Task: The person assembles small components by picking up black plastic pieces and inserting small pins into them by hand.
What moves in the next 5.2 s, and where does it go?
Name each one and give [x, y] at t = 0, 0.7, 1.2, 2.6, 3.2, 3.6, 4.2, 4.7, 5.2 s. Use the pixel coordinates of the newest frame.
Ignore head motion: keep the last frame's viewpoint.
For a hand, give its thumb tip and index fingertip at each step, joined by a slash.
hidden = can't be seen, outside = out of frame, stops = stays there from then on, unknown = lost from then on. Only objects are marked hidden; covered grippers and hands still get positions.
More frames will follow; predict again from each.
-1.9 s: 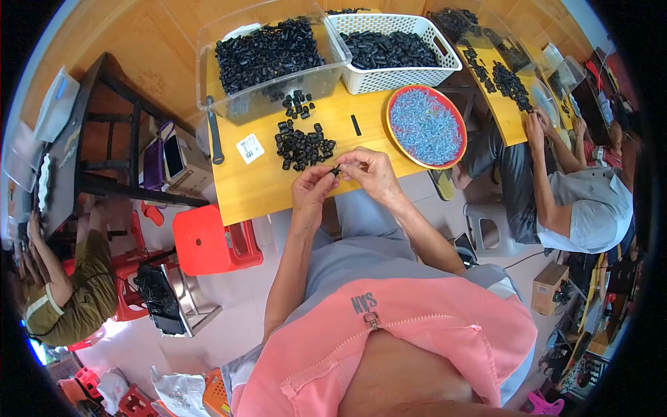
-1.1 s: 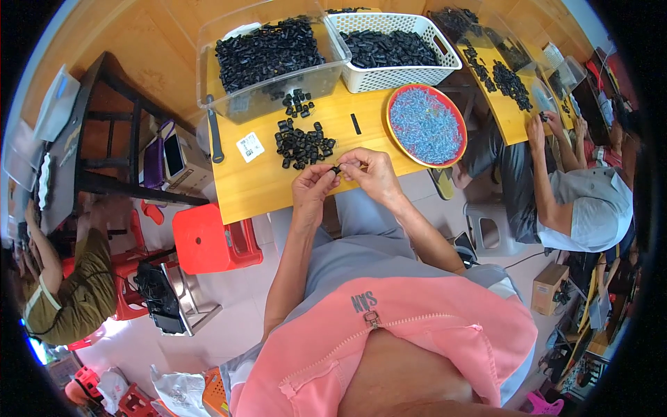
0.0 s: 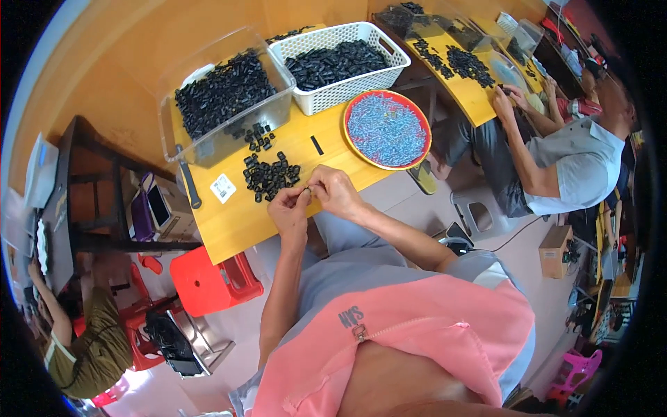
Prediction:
small black plastic piece: hidden hidden hidden [285, 148] [290, 178] [299, 203] [301, 199] [309, 200] [296, 197]
left hand: [306, 190]/[304, 188] [304, 188]/[302, 185] [304, 187]/[302, 187] [304, 190]/[305, 188] [286, 187]/[287, 179] [294, 197]/[294, 191] [305, 203]/[300, 194] [310, 203]/[306, 196] [299, 202]/[293, 196]
right hand: [313, 182]/[315, 181] [314, 188]/[312, 181] [310, 191]/[308, 184] [285, 150]/[287, 146] [297, 180]/[292, 173] [318, 168]/[316, 162] [316, 185]/[312, 182] [315, 197]/[316, 196] [299, 165]/[296, 164]

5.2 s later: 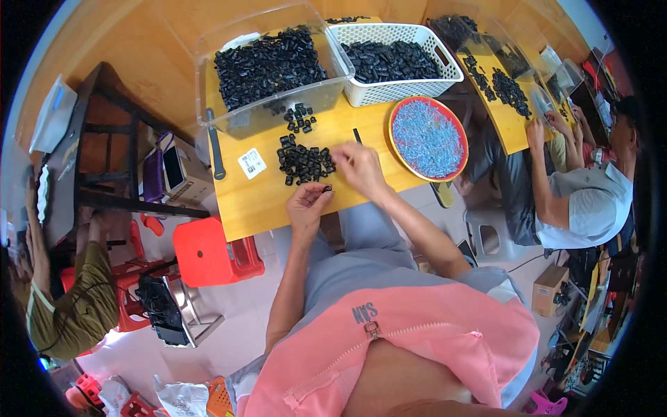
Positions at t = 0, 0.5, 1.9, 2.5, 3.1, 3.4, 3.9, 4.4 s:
small black plastic piece: [327, 188] [330, 192] [334, 186] [343, 179] [339, 182] hidden hidden hidden
left hand: [329, 193]/[324, 186] [333, 195]/[329, 189] [332, 191]/[331, 183] [342, 183]/[340, 177] [336, 182]/[334, 179] [332, 181]/[331, 178] [327, 184]/[329, 180] [328, 192]/[330, 190]
right hand: [338, 156]/[335, 155] [317, 122]/[322, 121] [341, 182]/[341, 180] [352, 177]/[354, 178] [342, 188]/[342, 178] [340, 189]/[338, 182] [380, 78]/[385, 64] [312, 127]/[319, 122]

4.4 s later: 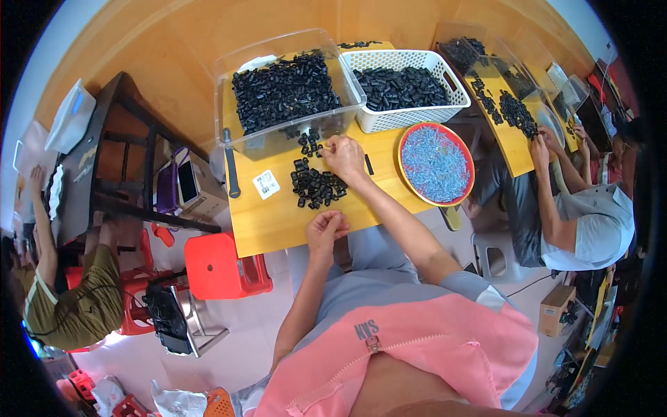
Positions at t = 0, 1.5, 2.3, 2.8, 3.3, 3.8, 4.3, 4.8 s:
small black plastic piece: [319, 153] [329, 207] [337, 207] stops
small black plastic piece: hidden hidden hidden hidden hidden [339, 150] [349, 184] [341, 208]
left hand: [338, 214]/[340, 213] [323, 210]/[324, 203] [332, 211]/[331, 204] [334, 212]/[334, 207] [330, 212]/[330, 205] stops
right hand: [325, 150]/[331, 146] [349, 167]/[342, 162] [350, 203]/[348, 202] [349, 210]/[347, 207] [330, 158]/[324, 150] [342, 151]/[338, 144] [354, 186]/[349, 180] [346, 208]/[341, 203]

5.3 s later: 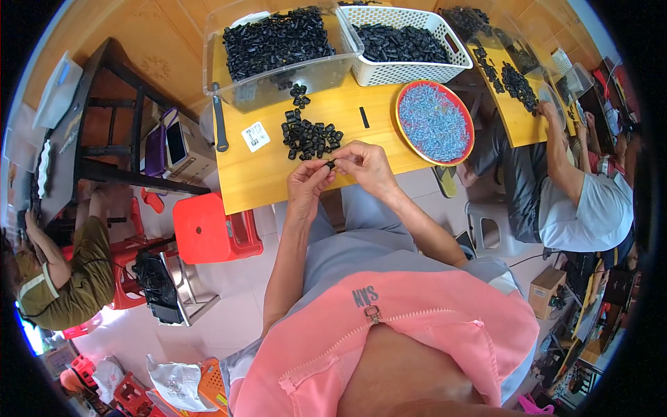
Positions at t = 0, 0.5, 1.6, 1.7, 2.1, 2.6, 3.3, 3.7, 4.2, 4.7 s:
small black plastic piece: [329, 165] [333, 165] [331, 161] [335, 155] [359, 115] [391, 65] hidden hidden hidden hidden
small black plastic piece: [339, 134] [339, 134] [339, 134] [339, 134] [339, 134] [339, 134] [339, 134] [339, 138] [347, 160] [351, 170]
left hand: [325, 169]/[324, 162] [330, 168]/[329, 163] [330, 161]/[329, 164] [329, 162]/[329, 165] [326, 164]/[327, 167] [321, 161]/[324, 162] [327, 163]/[327, 162] [328, 166]/[328, 165] [335, 169]/[332, 159] [344, 174]/[344, 168]
right hand: [338, 162]/[335, 158] [343, 162]/[340, 159] [337, 171]/[336, 159] [336, 170]/[335, 157] [330, 171]/[331, 162] [389, 76]/[391, 61] [373, 118]/[372, 113] [344, 141]/[343, 134] [353, 160]/[349, 155] [416, 131]/[416, 125]

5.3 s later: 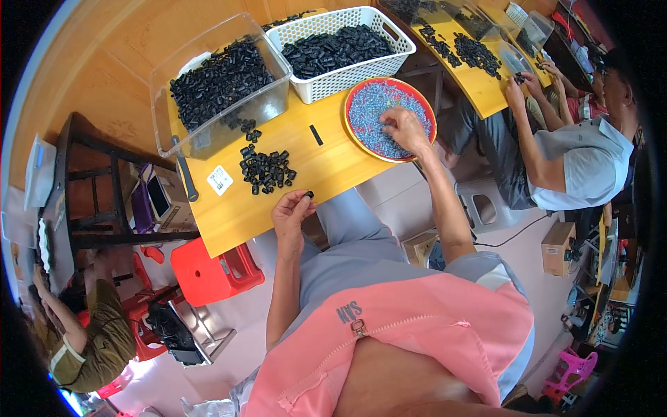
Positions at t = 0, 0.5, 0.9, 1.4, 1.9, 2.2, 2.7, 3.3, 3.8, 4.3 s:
small black plastic piece: [310, 194] [307, 193] [307, 193] [305, 194] [300, 187] [303, 193] [296, 196] [270, 202] [277, 200] [288, 197]
small black plastic piece: hidden hidden hidden hidden hidden hidden hidden [286, 183] [305, 181] [297, 187]
pinch of small blue pins: [382, 123] [377, 117] [324, 135] [316, 141] stops
left hand: [306, 198]/[306, 192] [305, 197]/[304, 191] [305, 195]/[304, 189] [306, 196]/[305, 192] [300, 189]/[300, 183] [304, 194]/[305, 188] [293, 197]/[294, 190] [269, 203]/[268, 195] [273, 202]/[274, 191] [288, 199]/[287, 189]
right hand: [387, 126]/[384, 123] [382, 118]/[380, 116] [333, 131]/[329, 126] [334, 139]/[330, 134] [313, 180]/[310, 179] [314, 189]/[314, 187] [320, 169]/[322, 167] [294, 186]/[291, 180] [309, 185]/[303, 183] [303, 186]/[297, 182]

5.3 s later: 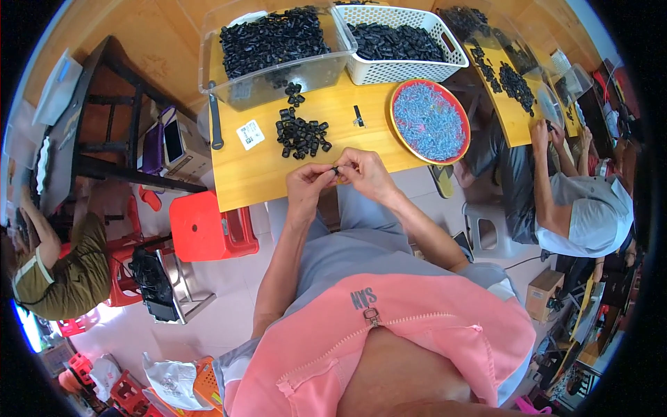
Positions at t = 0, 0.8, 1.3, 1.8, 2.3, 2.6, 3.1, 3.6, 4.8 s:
small black plastic piece: [326, 146] [326, 146] [326, 146] [326, 146] [326, 146] [326, 146] [326, 146] [328, 148] [325, 163]
left hand: [331, 172]/[331, 166] [330, 165]/[329, 163] [327, 165]/[327, 163] [324, 162]/[324, 162] [326, 164]/[327, 164] [327, 164]/[327, 164] [327, 166]/[327, 163] [330, 152]/[327, 142] [326, 169]/[325, 161]
right hand: [342, 167]/[341, 168] [335, 172]/[337, 162] [336, 172]/[334, 161] [404, 46]/[410, 26] [373, 119]/[373, 111] [377, 118]/[377, 114] [377, 119]/[376, 114] [359, 139]/[360, 138] [332, 165]/[332, 160]

